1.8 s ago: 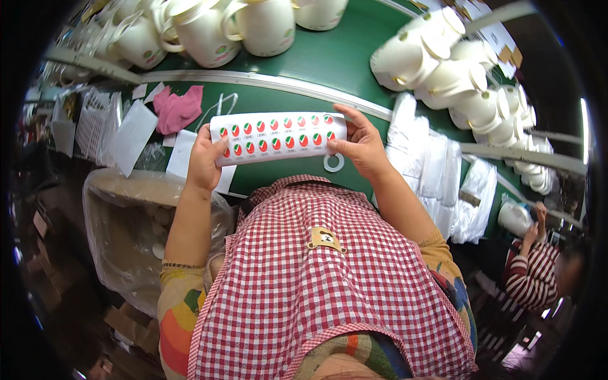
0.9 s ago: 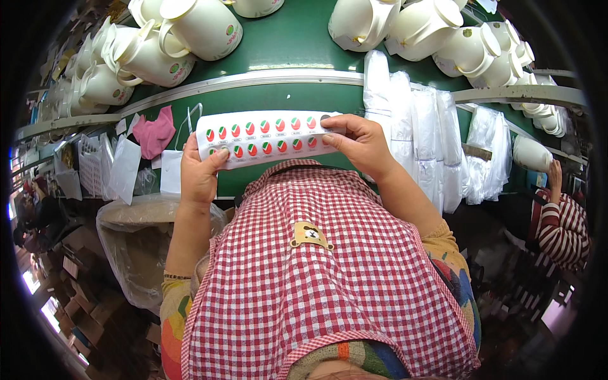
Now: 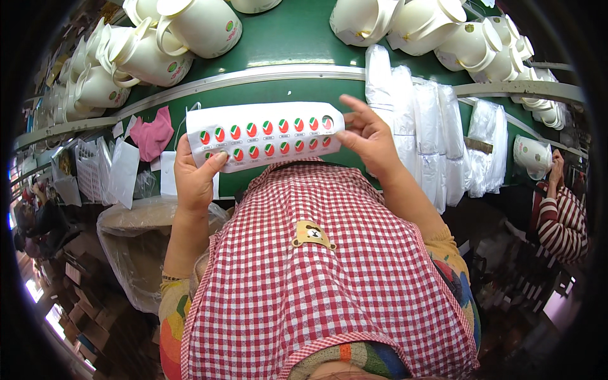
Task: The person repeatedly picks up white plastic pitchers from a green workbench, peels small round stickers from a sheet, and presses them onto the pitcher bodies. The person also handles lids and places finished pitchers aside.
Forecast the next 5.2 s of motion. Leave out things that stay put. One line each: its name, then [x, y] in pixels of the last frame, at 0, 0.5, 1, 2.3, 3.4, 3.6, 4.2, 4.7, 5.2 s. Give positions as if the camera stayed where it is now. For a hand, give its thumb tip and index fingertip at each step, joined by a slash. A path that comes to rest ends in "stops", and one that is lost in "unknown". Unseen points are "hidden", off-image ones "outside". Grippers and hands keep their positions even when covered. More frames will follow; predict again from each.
white sticker sheet: [264, 136] [279, 147] [271, 151] [271, 153] [275, 139] [274, 143] [318, 119] [284, 113] [282, 104]
round red-green sticker: hidden hidden hidden hidden hidden hidden [233, 182] [231, 192] [238, 193]
left hand: [224, 154]/[208, 128] [270, 157]/[273, 144] [264, 154]/[272, 152] [272, 160]/[273, 155] [273, 155]/[267, 137] [276, 155]/[271, 136] [301, 118]/[302, 113] [292, 125]/[296, 118] [300, 131]/[306, 125]
right hand: [334, 136]/[339, 104] [272, 172]/[262, 135] [275, 159]/[270, 148] [287, 163]/[288, 157] [291, 156]/[294, 150] [298, 147]/[297, 145] [250, 192]/[243, 186] [291, 129]/[290, 118] [272, 150]/[266, 142]

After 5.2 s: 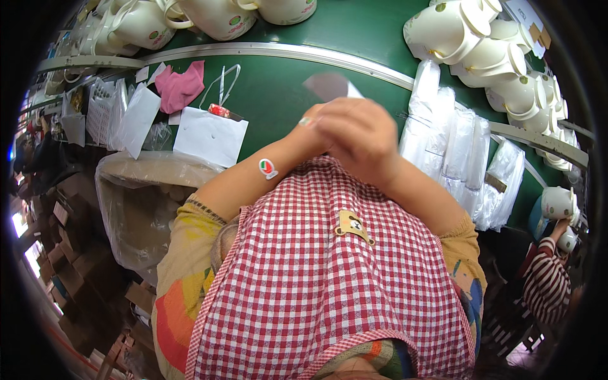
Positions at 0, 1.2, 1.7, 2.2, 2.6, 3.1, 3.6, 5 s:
white sticker sheet: [337, 89] [371, 120] [340, 128] [334, 115] [347, 123] [334, 111] [335, 114] [329, 102]
round red-green sticker: [267, 168] [261, 170] [240, 165] [261, 173] [259, 173] [258, 168] [262, 169] [256, 158]
round red-green sticker: [305, 122] [279, 151] [253, 145] [276, 154] [275, 155] [272, 148] [278, 152] [270, 140]
round red-green sticker: hidden [301, 134] [271, 128] [293, 137] [294, 136] [288, 129] [295, 135] [284, 122]
round red-green sticker: hidden hidden hidden hidden [369, 103] [303, 118] [312, 127] [297, 111]
left hand: [349, 121]/[356, 118] [345, 127]/[348, 118] [321, 114]/[329, 111] [341, 117]/[337, 107] [343, 115]/[336, 106] [333, 106]/[331, 98] [343, 118]/[337, 107] [335, 103]/[336, 94]
right hand: [327, 133]/[324, 123] [313, 148]/[307, 135] [347, 141]/[344, 119] [351, 125]/[350, 121] [373, 112]/[370, 106] [354, 130]/[357, 101] [355, 127]/[352, 121] [352, 125]/[350, 119]

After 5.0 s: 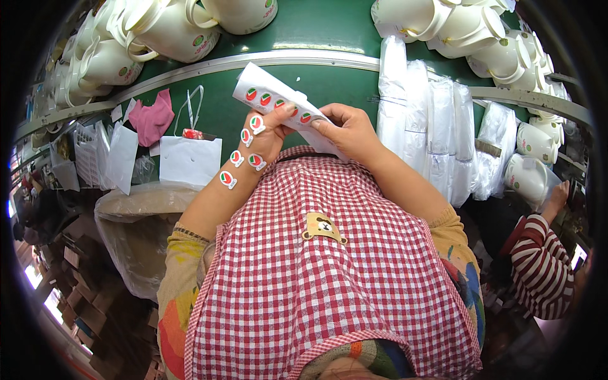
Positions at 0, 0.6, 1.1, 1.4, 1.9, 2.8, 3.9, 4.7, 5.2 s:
white sticker sheet: [288, 106] [292, 104] [310, 53] [282, 87] [283, 98] [316, 64] [276, 89] [277, 83] [277, 80]
round red-green sticker: [227, 179] [235, 181] [252, 174] [230, 173] [237, 182] [258, 176] [237, 178] [235, 177] [241, 160]
round red-green sticker: [237, 158] [247, 161] [268, 153] [239, 151] [248, 162] [274, 156] [248, 157] [246, 156] [253, 138]
round red-green sticker: [246, 137] [263, 138] [271, 117] [251, 126] [262, 140] hidden [262, 137] [260, 136] [264, 114]
round red-green sticker: [257, 123] [277, 126] [269, 117] [264, 112] [277, 127] hidden [276, 123] [273, 122] [275, 101]
round red-green sticker: [256, 161] [270, 163] [293, 134] [262, 150] [270, 164] hidden [270, 160] [267, 159] [275, 137]
left hand: [291, 107]/[294, 96] [301, 110]/[300, 103] [320, 108]/[319, 94] [289, 91]/[289, 84] [305, 112]/[303, 106] [322, 111]/[320, 93] [303, 106]/[302, 101] [297, 104]/[294, 94] [298, 90]/[296, 88]
right hand: [315, 124]/[314, 118] [342, 96]/[337, 91] [288, 118]/[273, 114] [320, 100]/[324, 77] [318, 120]/[315, 116] [274, 146]/[272, 141] [322, 117]/[318, 119] [335, 107]/[331, 109] [293, 132]/[293, 128]

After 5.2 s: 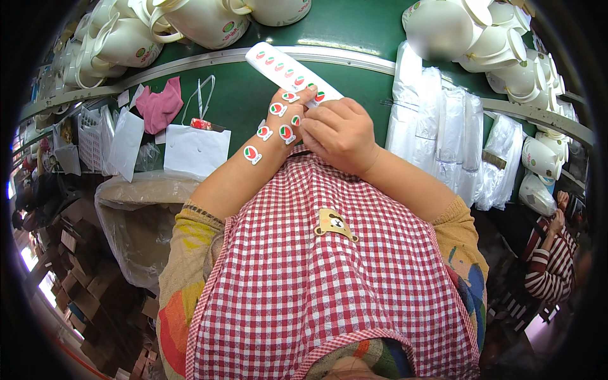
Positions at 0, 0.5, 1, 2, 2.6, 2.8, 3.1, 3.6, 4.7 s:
white sticker sheet: [293, 76] [291, 81] [293, 79] [295, 65] [297, 57] [296, 59] [294, 60] [280, 66] [224, 100]
round red-green sticker: [251, 154] [244, 152] [246, 161] [255, 163] [259, 166] [259, 165] [258, 164] [242, 166] [259, 142]
round red-green sticker: [264, 132] [255, 130] [259, 140] [269, 144] [275, 150] [274, 149] [273, 147] [253, 148] [267, 119]
round red-green sticker: [277, 109] [266, 108] [272, 117] [285, 125] [294, 132] [293, 131] [292, 131] [268, 128] [275, 96]
round red-green sticker: [290, 97] [277, 94] [286, 104] [299, 113] [310, 122] [308, 121] [308, 120] [282, 117] [283, 83]
round red-green sticker: [287, 133] [277, 131] [282, 142] [289, 150] [298, 153] [297, 152] [296, 152] [275, 151] [288, 116]
left hand: [313, 87]/[311, 86] [301, 81]/[299, 77] [311, 86]/[307, 78] [330, 101]/[329, 96] [333, 106]/[332, 99] [332, 105]/[332, 98] [333, 105]/[331, 97] [309, 101]/[307, 91] [303, 72]/[304, 71]
right hand: [308, 130]/[308, 126] [351, 112]/[354, 101] [338, 112]/[338, 106] [342, 115]/[347, 105] [340, 111]/[338, 110] [342, 112]/[338, 110] [345, 110]/[338, 109] [361, 101]/[356, 102] [302, 155]/[301, 149]

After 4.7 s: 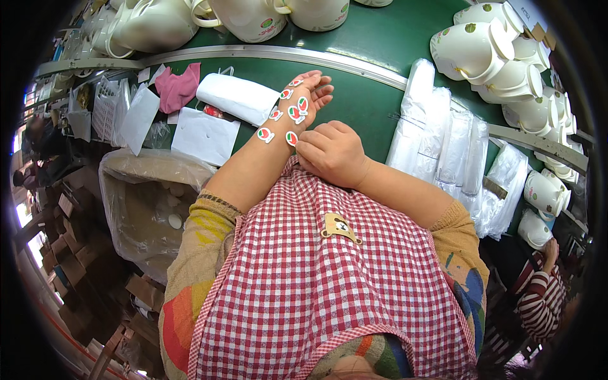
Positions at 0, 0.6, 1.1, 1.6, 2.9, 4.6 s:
white plastic pitcher: [317, 12] [317, 12] outside [370, 83] [373, 72] [373, 95]
round red-green sticker: [265, 135] [215, 88] [242, 67] [260, 123] [265, 88] [273, 144]
round red-green sticker: [275, 114] [224, 63] [254, 48] [281, 107] [288, 73] [295, 128]
round red-green sticker: [286, 94] [239, 39] [272, 31] [309, 96] [318, 67] [324, 117]
round red-green sticker: [295, 83] [254, 26] [286, 23] [332, 94] [339, 70] [345, 114]
round red-green sticker: [295, 114] [249, 62] hidden hidden hidden hidden
round red-green sticker: hidden hidden [260, 20] [305, 71] [318, 43] [315, 91]
left hand: [316, 75]/[317, 74] [281, 7]/[284, 4] [310, 9]/[310, 7] [364, 86]/[363, 84] [375, 68]/[369, 69] [374, 106]/[369, 100]
right hand: [302, 151]/[301, 144] [361, 2]/outside outside [410, 99]/[406, 46] [409, 101]/[409, 53] [405, 104]/[409, 61]

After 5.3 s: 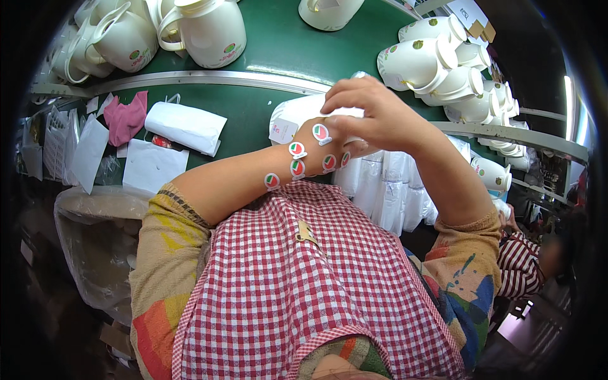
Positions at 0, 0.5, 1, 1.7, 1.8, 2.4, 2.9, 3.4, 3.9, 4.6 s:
white plastic pitcher: [309, 116] [331, 119] [323, 83] [321, 85] [322, 84] [334, 69] [348, 4] [398, 6] [400, 13] [400, 13]
white plastic pitcher: [330, 12] [330, 12] [330, 12] [330, 12] [330, 12] [330, 12] [379, 4] [480, 16] [344, 47] [320, 92]
round red-green sticker: [272, 180] [264, 149] [259, 74] [263, 77] [263, 78] [235, 80] [267, 47] [364, 35] [235, 121] [231, 156]
round red-green sticker: [297, 168] [289, 130] [277, 55] [280, 57] [281, 58] [254, 63] [282, 38] [374, 28] [252, 105] [247, 138]
round red-green sticker: [304, 126] [323, 117] [298, 39] [304, 41] [305, 41] [281, 53] [302, 34] [389, 28] [276, 98] [266, 130]
round red-green sticker: [323, 123] [343, 116] [332, 75] [320, 35] [320, 36] [300, 53] [318, 33] [396, 30] [295, 98] [283, 127]
round red-green sticker: hidden hidden [298, 61] [304, 64] [305, 65] [272, 76] hidden hidden hidden hidden
round red-green sticker: [321, 133] [342, 83] [316, 135] [329, 108] [329, 108] [323, 110] hidden hidden hidden hidden
left hand: [354, 144]/[354, 134] [358, 111]/[356, 105] [332, 37]/[332, 42] [331, 47]/[334, 45] [331, 47]/[334, 45] [336, 56]/[330, 64] [348, 28]/[344, 25] [405, 28]/[403, 23] [335, 87]/[335, 82] [318, 113]/[313, 122]
right hand: [340, 120]/[334, 109] [353, 88]/[355, 82] [330, 125]/[329, 124] [333, 105]/[334, 105] [332, 106]/[335, 106] [360, 27]/[359, 28] outside [503, 20]/[496, 13] [355, 62]/[347, 58] [356, 91]/[366, 51]

